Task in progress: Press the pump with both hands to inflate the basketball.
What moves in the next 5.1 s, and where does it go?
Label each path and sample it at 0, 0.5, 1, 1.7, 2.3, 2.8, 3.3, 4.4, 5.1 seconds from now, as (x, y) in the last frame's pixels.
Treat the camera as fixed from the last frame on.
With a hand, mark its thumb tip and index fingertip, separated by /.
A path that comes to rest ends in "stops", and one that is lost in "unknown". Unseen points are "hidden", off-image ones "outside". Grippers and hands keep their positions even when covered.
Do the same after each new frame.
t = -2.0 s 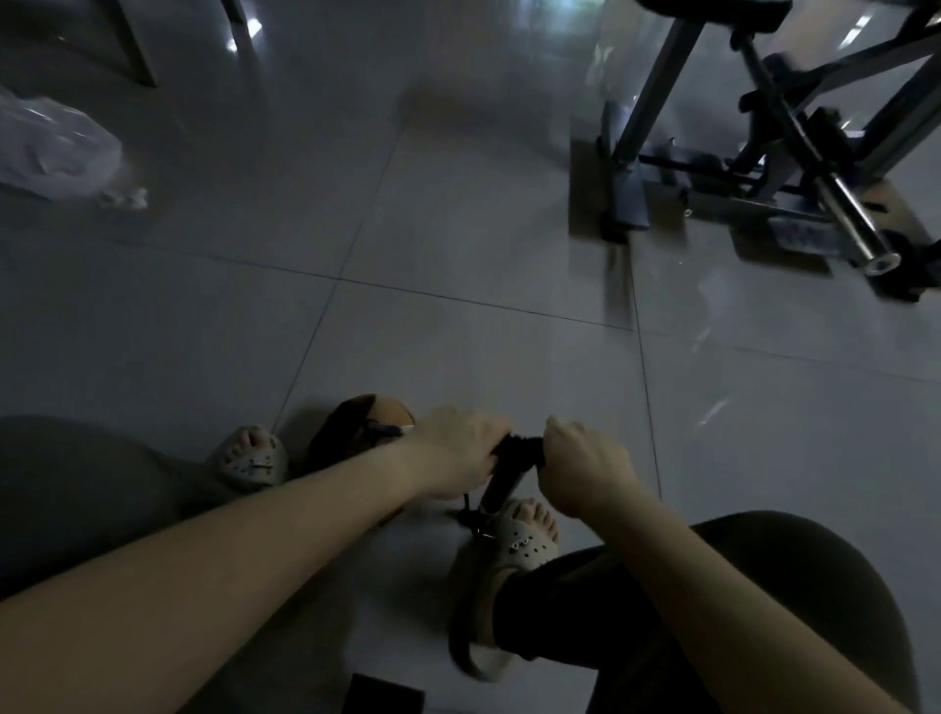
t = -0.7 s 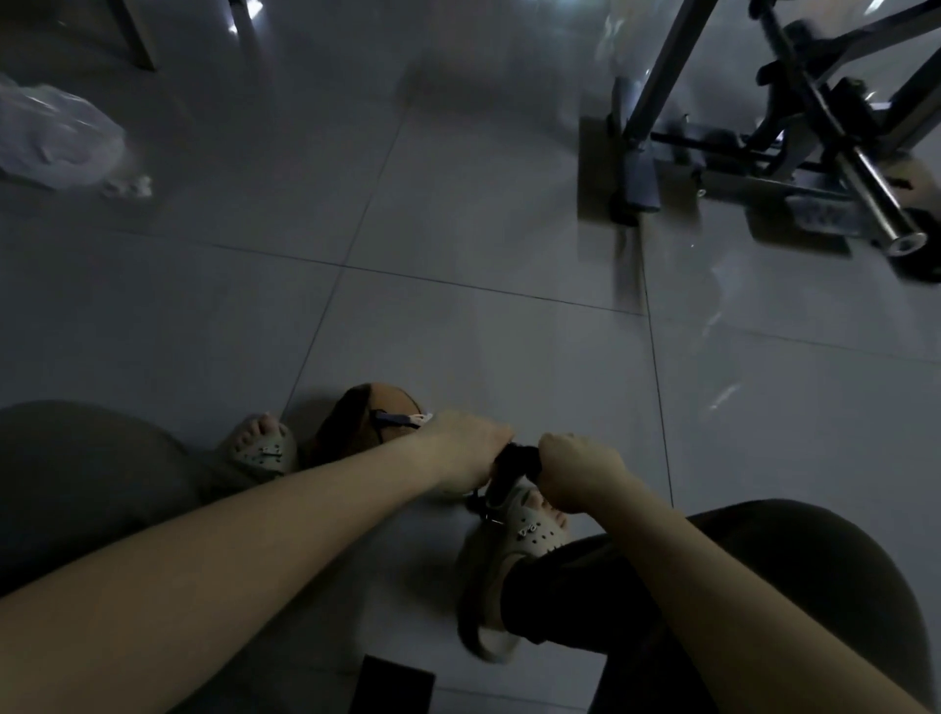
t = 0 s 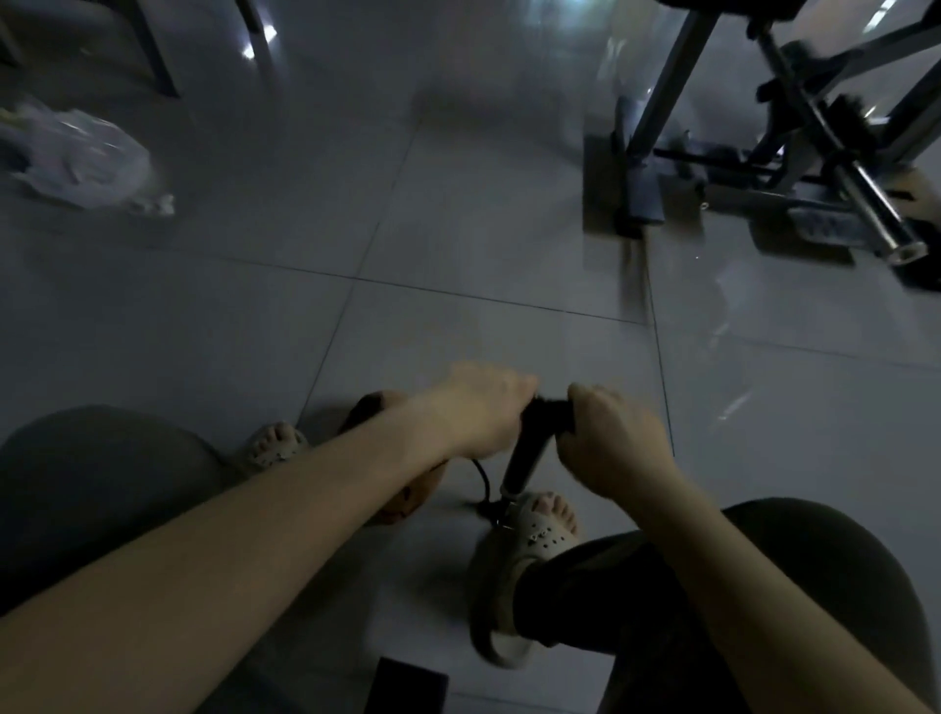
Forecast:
black hand air pump: (534, 436) (516, 482) (533, 416) (515, 483) (528, 460) (513, 483) (527, 457) (516, 462) (539, 404)
left hand: (520, 409)/(522, 401) (501, 482)/(511, 454) (523, 381)/(523, 372) (500, 484)/(502, 474) (523, 447)/(517, 440) (497, 469)/(507, 458) (513, 435)/(519, 435) (516, 449)/(514, 435) (527, 368)/(518, 357)
right hand: (564, 416)/(575, 416) (541, 487)/(543, 477) (559, 391)/(571, 393) (535, 485)/(538, 477) (552, 446)/(555, 436) (532, 489)/(534, 473) (554, 460)/(552, 433) (536, 464)/(534, 442) (569, 387)/(572, 381)

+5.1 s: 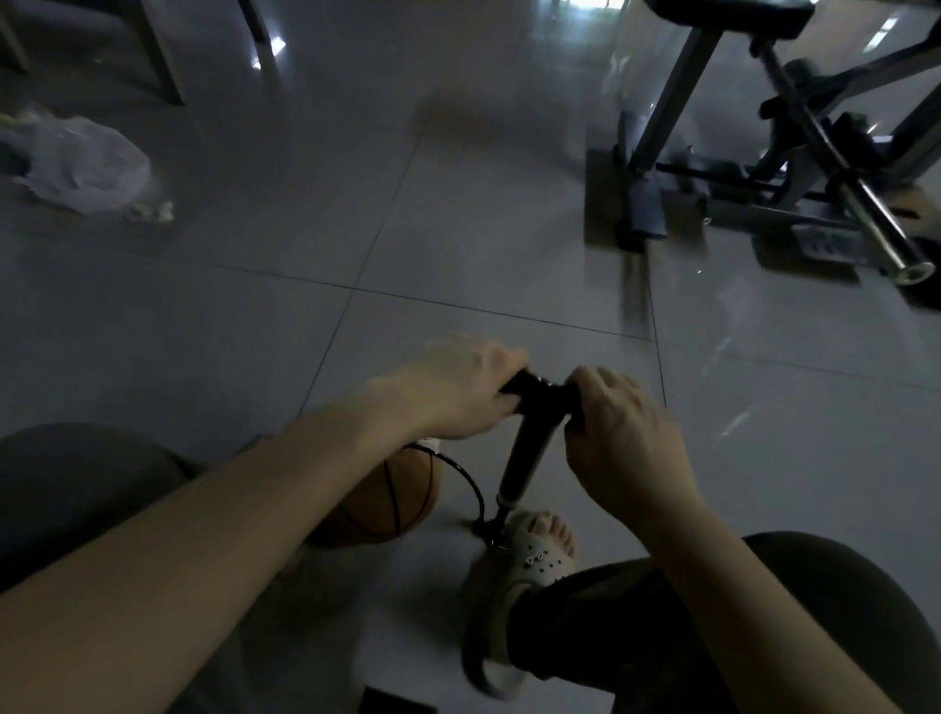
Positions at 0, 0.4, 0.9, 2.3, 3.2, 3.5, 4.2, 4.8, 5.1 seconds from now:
black hand air pump: (534, 427) (516, 484) (535, 452) (521, 493) (514, 468) (493, 498) (494, 480) (491, 497) (510, 456)
left hand: (522, 389)/(513, 377) (493, 464)/(494, 449) (513, 414)/(520, 407) (507, 476)/(507, 461) (509, 435)/(491, 418) (475, 491)/(485, 464) (388, 483)/(363, 467) (366, 468)/(368, 461) (392, 467)/(384, 466)
right hand: (566, 410)/(569, 404) (544, 491)/(545, 468) (574, 445)/(564, 424) (545, 492)/(542, 481) (541, 487)/(549, 436) (502, 514)/(517, 494) (506, 443)/(510, 424) (514, 493)/(509, 478) (503, 395)/(522, 366)

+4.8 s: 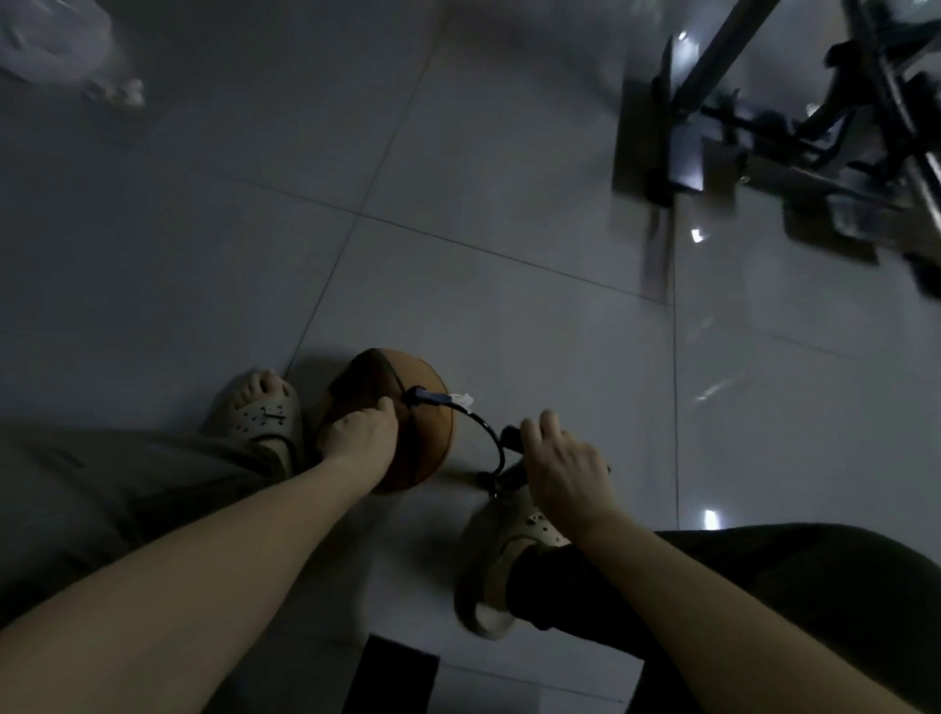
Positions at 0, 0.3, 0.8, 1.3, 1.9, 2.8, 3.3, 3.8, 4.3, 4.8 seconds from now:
black hand air pump: (518, 468) (562, 439) (533, 463) (595, 425) (526, 463) (528, 465) (532, 457) (526, 467) stops
left hand: (377, 422)/(378, 415) (406, 424)/(396, 422) (412, 424)/(397, 422) (415, 429)/(399, 425) (412, 428)/(396, 424) (407, 447)/(406, 395) (413, 459)/(409, 390) stops
right hand: (541, 466)/(539, 450) (561, 371)/(585, 339) (539, 380)/(542, 432) (599, 383)/(612, 375) (547, 460)/(547, 440) (555, 458)/(557, 445) (553, 457)/(555, 435) (554, 455)/(556, 446) (544, 453)/(548, 434) (557, 449)/(559, 448)

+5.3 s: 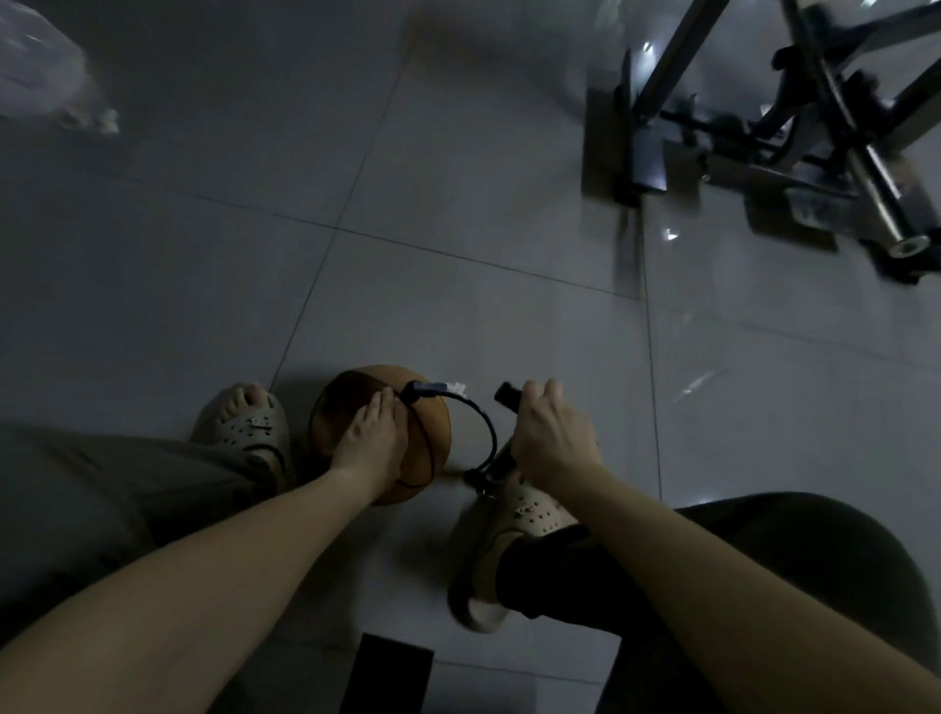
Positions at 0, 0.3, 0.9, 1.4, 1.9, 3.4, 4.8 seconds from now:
black hand air pump: (507, 452) (523, 429) (493, 459) (504, 445) (497, 457) (536, 403) (507, 444)
right hand: (522, 419)/(527, 406) (544, 380)/(560, 371) (514, 466)/(512, 457) (526, 415)/(531, 414) (521, 440)/(522, 436) (580, 362)/(572, 332) (533, 424)/(533, 414)

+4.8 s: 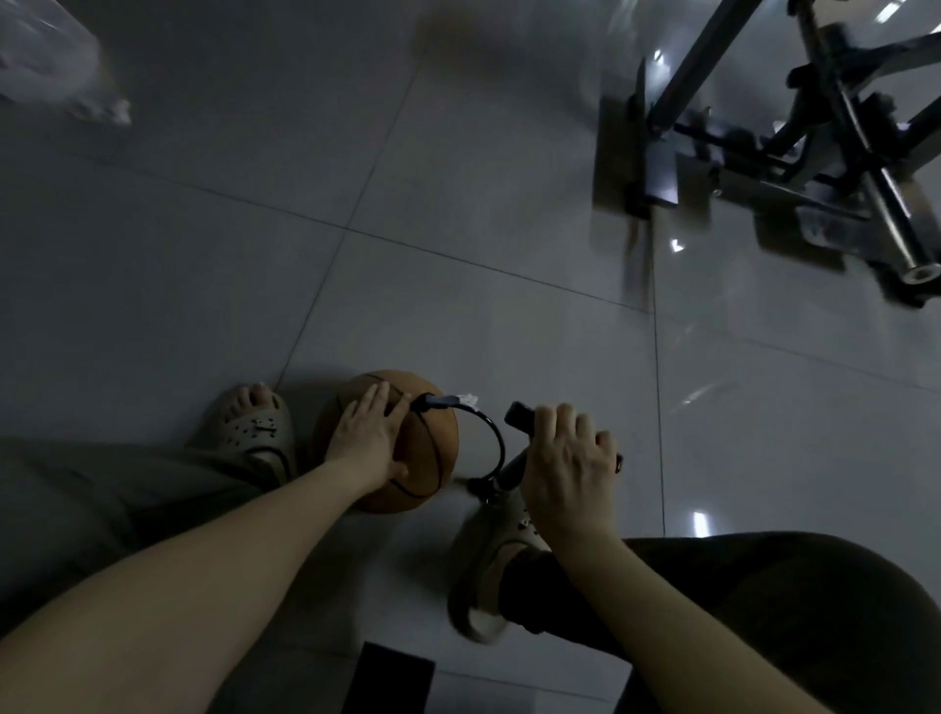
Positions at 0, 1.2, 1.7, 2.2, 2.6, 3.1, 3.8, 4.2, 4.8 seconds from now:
black hand air pump: (519, 461) (512, 467) (537, 449) (509, 467) (515, 457) (502, 483) (499, 472) (506, 474) (522, 457)
left hand: (408, 464)/(406, 387) (421, 461)/(413, 388) (422, 463)/(413, 390) (423, 459)/(416, 389) stops
right hand: (547, 442)/(546, 431) (538, 458)/(538, 451) (565, 412)/(566, 394) (531, 438)/(551, 384) (535, 444)/(529, 378) (517, 458)/(510, 443) (516, 420)/(510, 421) (508, 457)/(520, 398) (545, 427)/(561, 356)

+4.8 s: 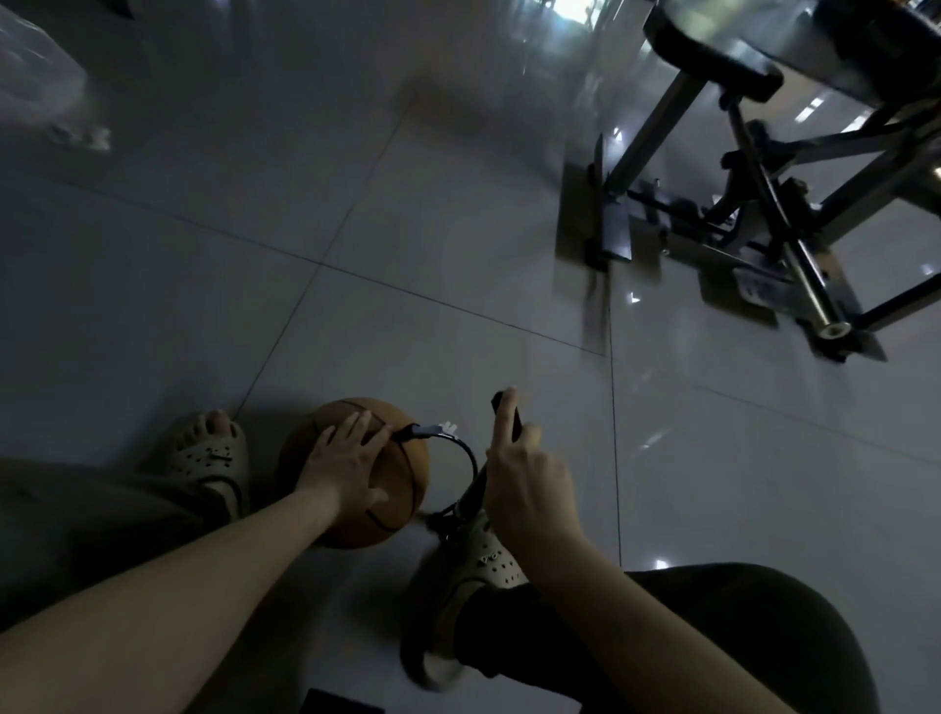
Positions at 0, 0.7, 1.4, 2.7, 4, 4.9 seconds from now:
black hand air pump: (481, 483) (479, 482) (464, 499) (467, 504) (488, 484) (467, 506)
right hand: (503, 455)/(519, 387) (500, 447)/(502, 387) (483, 493)/(492, 435) (481, 503)/(489, 439) (507, 450)/(510, 386) (481, 498)/(492, 432)

